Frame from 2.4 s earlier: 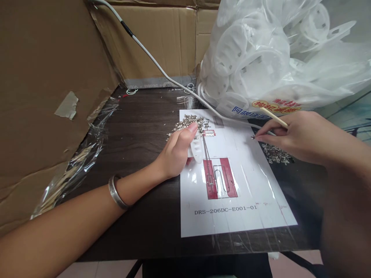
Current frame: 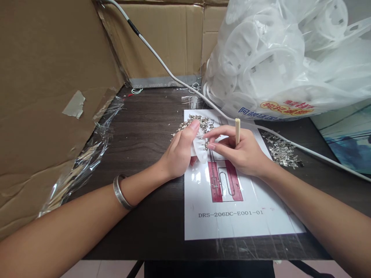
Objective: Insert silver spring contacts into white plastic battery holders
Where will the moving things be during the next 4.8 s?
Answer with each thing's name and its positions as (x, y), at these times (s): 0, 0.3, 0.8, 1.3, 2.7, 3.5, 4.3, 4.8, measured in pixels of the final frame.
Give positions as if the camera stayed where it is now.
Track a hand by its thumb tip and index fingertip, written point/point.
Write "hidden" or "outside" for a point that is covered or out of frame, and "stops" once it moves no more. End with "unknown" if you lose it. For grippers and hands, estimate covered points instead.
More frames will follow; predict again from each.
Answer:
thin wooden stick: (237, 134) (238, 133) (238, 134) (237, 136) (233, 138) (247, 131) stops
left hand: (193, 119)/(198, 148) (190, 117)/(196, 147) (194, 119)/(197, 148) (195, 119)/(198, 150) (190, 125)/(201, 163) (199, 119)/(206, 151) stops
right hand: (205, 146)/(203, 142) (205, 145)/(205, 146) (205, 147)/(205, 148) (204, 147)/(204, 146) (213, 142)/(222, 155) (217, 129)/(221, 144) (215, 127)/(221, 143) (212, 128)/(219, 141)

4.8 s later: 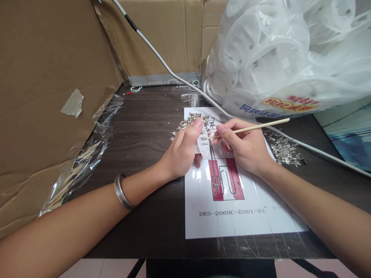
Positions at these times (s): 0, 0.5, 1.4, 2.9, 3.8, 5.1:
thin wooden stick: (249, 129) (250, 129) (250, 130) (250, 130) (251, 129) (242, 131)
right hand: (212, 125)/(220, 139) (213, 124)/(219, 140) (212, 126)/(216, 138) (210, 135)/(216, 138) (202, 138)/(219, 143) (205, 138)/(216, 144)

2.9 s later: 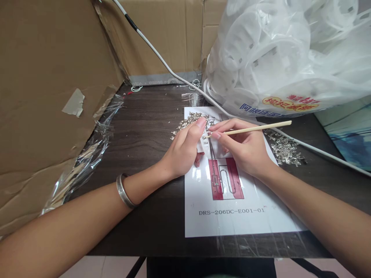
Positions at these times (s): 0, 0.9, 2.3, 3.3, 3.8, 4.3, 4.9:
thin wooden stick: (250, 129) (250, 128) (241, 130) (243, 128) stops
right hand: (210, 134)/(216, 138) (202, 138)/(218, 142) (204, 137)/(216, 143) (210, 132)/(218, 140) (210, 132)/(217, 141) (207, 134)/(219, 142) (202, 133)/(215, 142)

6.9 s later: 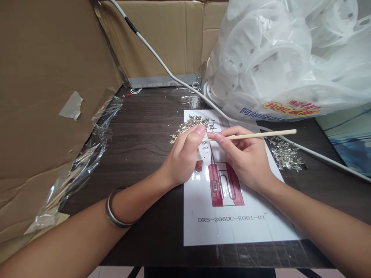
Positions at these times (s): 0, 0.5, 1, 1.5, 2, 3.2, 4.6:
round white plastic battery holder: (205, 149) (205, 150) (205, 150) (207, 151) (208, 152) (204, 141) (212, 133)
thin wooden stick: (251, 136) (253, 137) (254, 136) (254, 135) (254, 134) (263, 154) (270, 154)
left hand: (202, 125)/(201, 148) (204, 123)/(203, 150) (205, 124)/(207, 157) (206, 125)/(204, 151) (207, 126)/(208, 156) (212, 134)/(210, 129) (202, 122)/(216, 137)
right hand: (211, 135)/(218, 142) (212, 135)/(215, 141) (214, 133)/(217, 142) (213, 136)/(213, 143) (212, 136)/(214, 143) (211, 137)/(212, 146) (226, 124)/(217, 149)

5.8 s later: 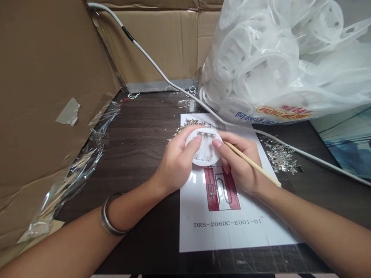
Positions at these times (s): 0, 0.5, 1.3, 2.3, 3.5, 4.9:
round white plastic battery holder: (204, 147) (204, 149) (201, 158) (201, 168) (201, 167) (212, 153)
thin wooden stick: (249, 161) (251, 161) (242, 160) (246, 158) (248, 154) (274, 164)
left hand: (205, 136)/(209, 132) (206, 131)/(209, 136) (201, 129)/(206, 147) (209, 138)/(215, 163) (212, 142)/(211, 166) (208, 138)/(220, 133)
right hand: (210, 140)/(204, 141) (208, 141)/(205, 151) (205, 146)/(201, 142) (205, 158)/(197, 157) (206, 156)/(205, 159) (215, 146)/(213, 144)

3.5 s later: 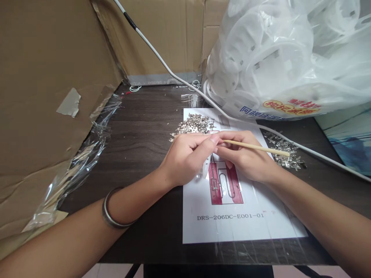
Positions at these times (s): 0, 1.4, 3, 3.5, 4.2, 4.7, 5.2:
round white plastic battery holder: (205, 161) (217, 147) hidden hidden hidden hidden hidden
round white plastic battery holder: hidden hidden hidden hidden (239, 113) (226, 148) (217, 159)
thin wooden stick: (253, 148) (281, 158) hidden hidden (295, 141) (299, 112) (266, 134)
small silver spring contact: hidden hidden hidden hidden hidden (267, 123) (224, 133)
left hand: (217, 135)/(215, 160) (213, 131)/(225, 126) unknown
right hand: (209, 150)/(209, 153) (220, 139)/(218, 138) unknown

